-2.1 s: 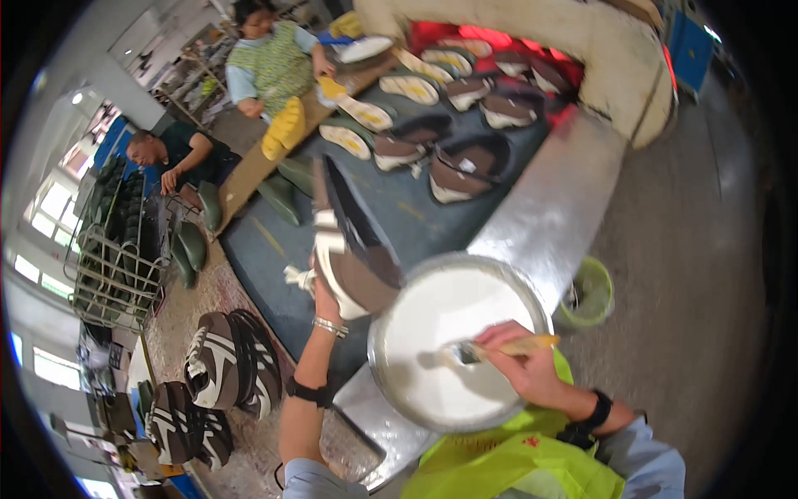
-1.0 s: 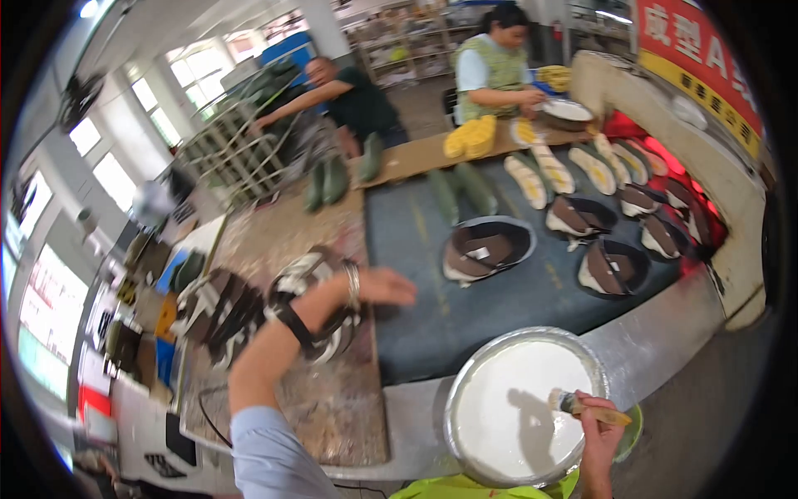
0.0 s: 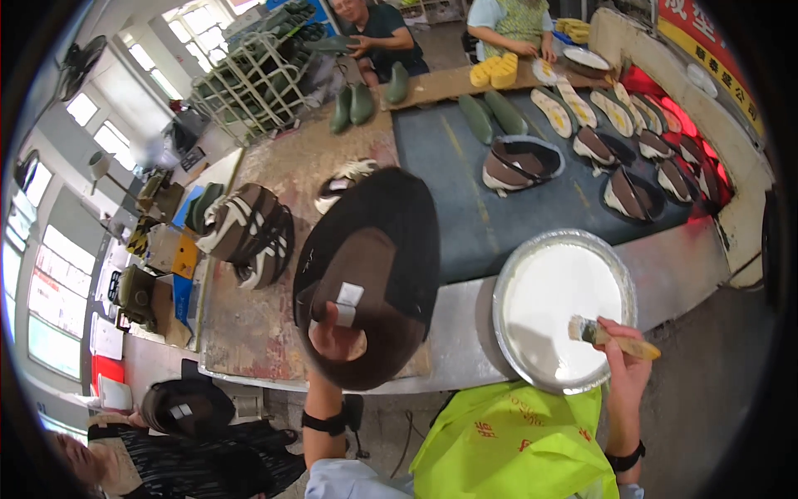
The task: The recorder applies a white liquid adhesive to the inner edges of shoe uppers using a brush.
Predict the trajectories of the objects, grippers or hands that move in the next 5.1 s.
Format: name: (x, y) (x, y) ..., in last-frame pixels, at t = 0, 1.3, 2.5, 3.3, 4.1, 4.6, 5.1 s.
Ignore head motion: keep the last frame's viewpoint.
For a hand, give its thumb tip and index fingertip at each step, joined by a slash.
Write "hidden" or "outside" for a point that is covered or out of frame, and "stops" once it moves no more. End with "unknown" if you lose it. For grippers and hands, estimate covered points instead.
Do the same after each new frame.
wooden-handled glue brush: (611, 338) (613, 326) (583, 315) (578, 315) (586, 309) (584, 299) (593, 312)
brown shoe upper with cream stripes: (368, 277) (415, 306) (407, 309) (402, 309) (383, 317) (486, 341) (492, 338)
left hand: (323, 303)/(336, 285) (395, 317)/(407, 311) (389, 318)/(400, 311) (386, 317)/(395, 309) (384, 352)/(372, 335) (462, 354)/(461, 329) (462, 336)/(464, 322)
right hand: (609, 340)/(610, 329) (620, 324)/(614, 313) (588, 313)/(577, 311) (586, 314)/(575, 308) (580, 309)/(576, 304) (580, 302)/(576, 296) (586, 318)/(582, 314)

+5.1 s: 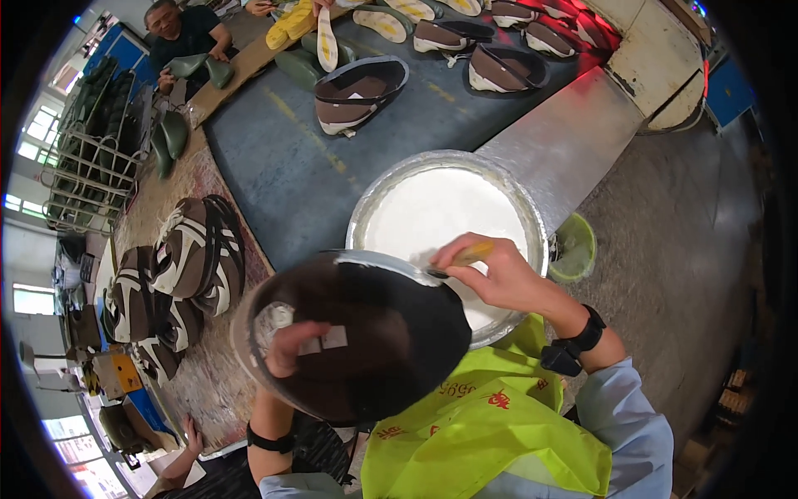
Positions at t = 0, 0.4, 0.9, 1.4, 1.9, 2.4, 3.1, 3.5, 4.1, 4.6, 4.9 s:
wooden-handled glue brush: (459, 259) (446, 297) (461, 265) (468, 246) (477, 270) (465, 278) (456, 308) (457, 268) (519, 193) (546, 198) (538, 195)
brown shoe upper with cream stripes: (353, 337) (347, 364) (386, 339) (357, 281) (381, 258) (378, 247) (351, 326) (295, 323) (400, 73) (451, 112) (445, 101)
left hand: (317, 353)/(321, 330) (317, 344)/(308, 316) (303, 338)/(319, 303) (349, 316)/(339, 302) (360, 314)/(366, 290) (349, 282)/(353, 268) (316, 281)/(317, 268) (311, 276)/(306, 260) (327, 104)/(334, 101) (395, 129)/(402, 135) (336, 152)/(338, 160)
right hand: (451, 271)/(445, 267) (445, 306)/(443, 299) (451, 261)/(443, 262) (459, 253)/(462, 241) (467, 270)/(462, 258) (452, 288)/(451, 276) (451, 318)/(439, 307) (446, 278)/(441, 266) (513, 194)/(505, 186) (541, 198)/(539, 190) (533, 197)/(530, 189)

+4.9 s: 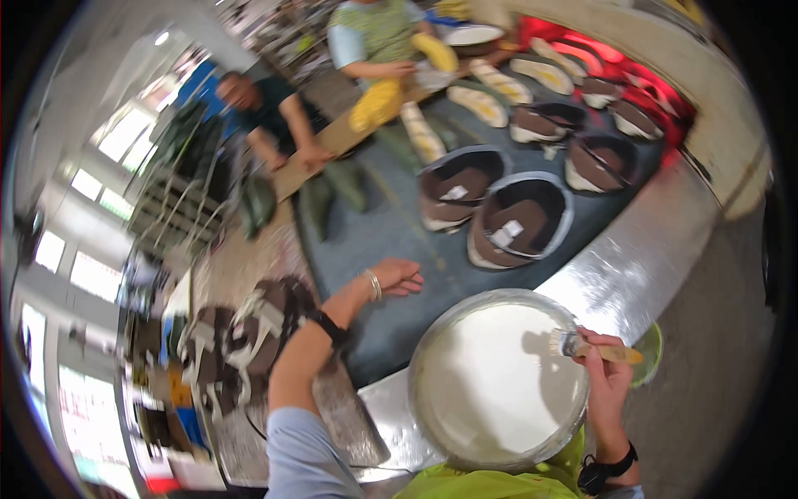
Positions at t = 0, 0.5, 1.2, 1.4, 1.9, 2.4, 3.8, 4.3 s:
wooden-handled glue brush: (596, 349) (576, 405) (539, 437) (552, 433) (546, 418) (507, 372) (520, 379) (516, 411)
brown shoe upper with cream stripes: (264, 324) (272, 325) (265, 323) (269, 324) (211, 345) (364, 441) (397, 440) (397, 411)
left hand: (416, 263)/(418, 267) (256, 330)/(252, 318) (244, 333)/(234, 307) (253, 330)/(251, 297) (217, 376)/(207, 360) (355, 462)/(337, 449) (369, 443)/(369, 427) (371, 420)/(366, 398)
right hand: (591, 351)/(590, 342) (572, 406)/(572, 394) (537, 438)/(534, 428) (549, 433)/(547, 424) (536, 419)/(533, 410) (501, 377)/(503, 373) (506, 384)/(507, 378) (504, 411)/(501, 408)

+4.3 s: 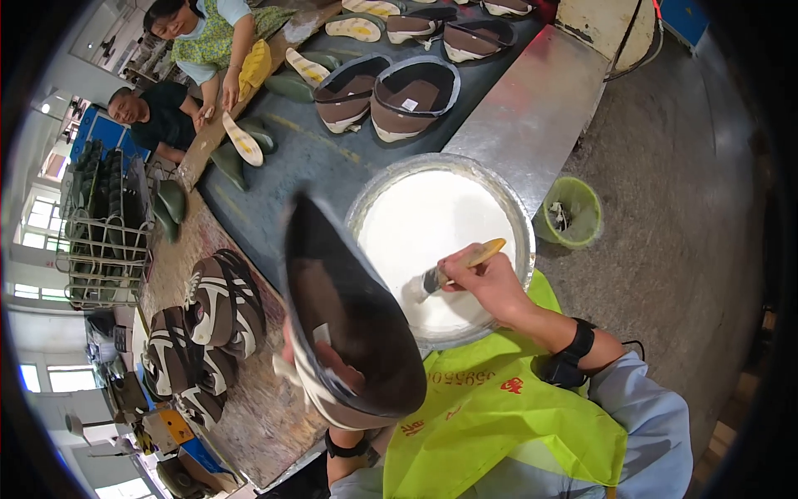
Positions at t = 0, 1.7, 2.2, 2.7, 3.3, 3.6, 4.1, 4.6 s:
wooden-handled glue brush: (459, 266) (439, 310) (443, 299) (441, 287) (455, 255) (470, 214) (475, 209) (503, 233)
brown shoe upper with cream stripes: (349, 318) (298, 348) (284, 344) (277, 317) (305, 191) (300, 185) (304, 158) (304, 158)
left hand: (329, 337)/(317, 320) (328, 304)/(322, 285) (317, 310)/(314, 290) (303, 311)/(304, 291) (299, 218)/(314, 208) (313, 201)/(318, 196) (312, 232)/(313, 226) (209, 330)/(202, 319)
right hand: (445, 268)/(443, 269) (430, 319)/(423, 310) (433, 308)/(428, 296) (430, 303)/(426, 293) (442, 269)/(440, 262) (468, 223)/(466, 211) (472, 215)/(474, 204) (499, 234)/(497, 222)

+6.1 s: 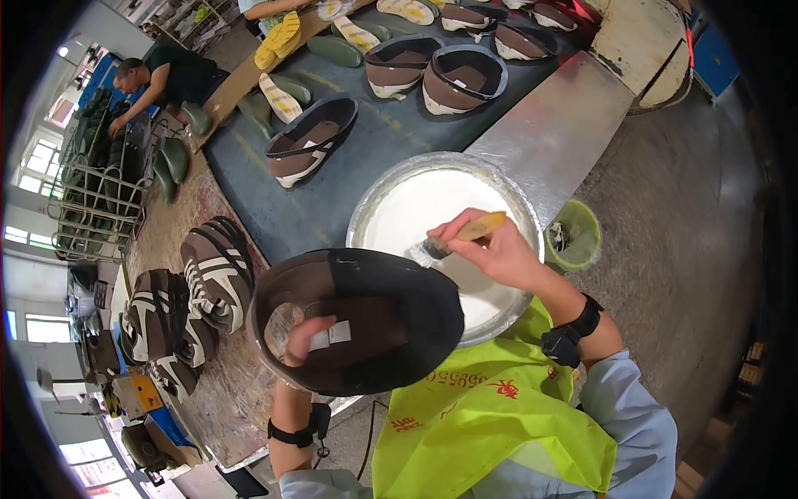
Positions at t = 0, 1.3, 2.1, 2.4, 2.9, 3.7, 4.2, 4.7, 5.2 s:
wooden-handled glue brush: (459, 237) (469, 216) (461, 229) (465, 248) (434, 315) (428, 325) (431, 296) (440, 283) (448, 261)
brown shoe upper with cream stripes: (355, 321) (359, 330) (395, 315) (383, 302) (349, 276) (333, 310) (273, 309) (281, 288) (294, 209)
left hand: (329, 323)/(337, 306) (304, 328)/(303, 314) (380, 343)/(380, 328) (376, 333)/(379, 317) (338, 303)/(334, 287) (297, 286)/(291, 265) (291, 286)/(287, 262) (296, 291)/(309, 265) (292, 237)/(301, 225)
right hand: (450, 243)/(447, 240) (456, 222)/(457, 214) (446, 236)/(452, 224) (456, 248)/(453, 242) (428, 316)/(425, 307) (425, 330)/(410, 323) (428, 301)/(417, 291) (425, 293)/(425, 283) (435, 267)/(437, 256)

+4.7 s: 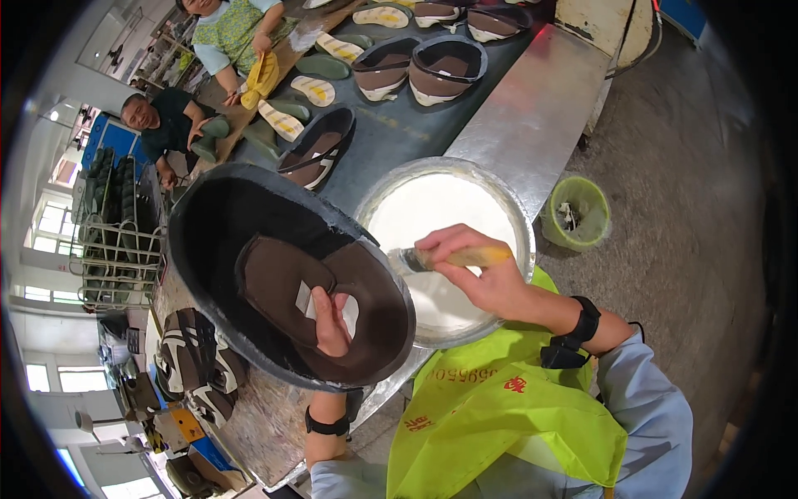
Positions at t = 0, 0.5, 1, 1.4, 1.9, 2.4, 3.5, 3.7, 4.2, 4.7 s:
wooden-handled glue brush: (451, 258) (457, 237) (481, 203) (456, 206) (479, 238) (476, 250) (429, 258) (426, 257) (418, 254) (427, 252)
brown shoe upper with cream stripes: (293, 277) (300, 209) (357, 172) (365, 156) stops
left hand: (315, 291)/(326, 267) (307, 245)/(315, 233) (336, 195)/(346, 194) (326, 212)/(330, 213) (340, 301)/(333, 293) (345, 298)/(338, 293) (339, 302)/(335, 295) stops
right hand: (439, 271)/(436, 261) (446, 246)/(445, 234) (473, 207)/(475, 200) (450, 211)/(449, 204) (472, 244)/(469, 234) (467, 257)/(468, 251) (422, 259)/(417, 250) (419, 260)/(414, 249) (411, 258)/(406, 249) (419, 256)/(413, 247)

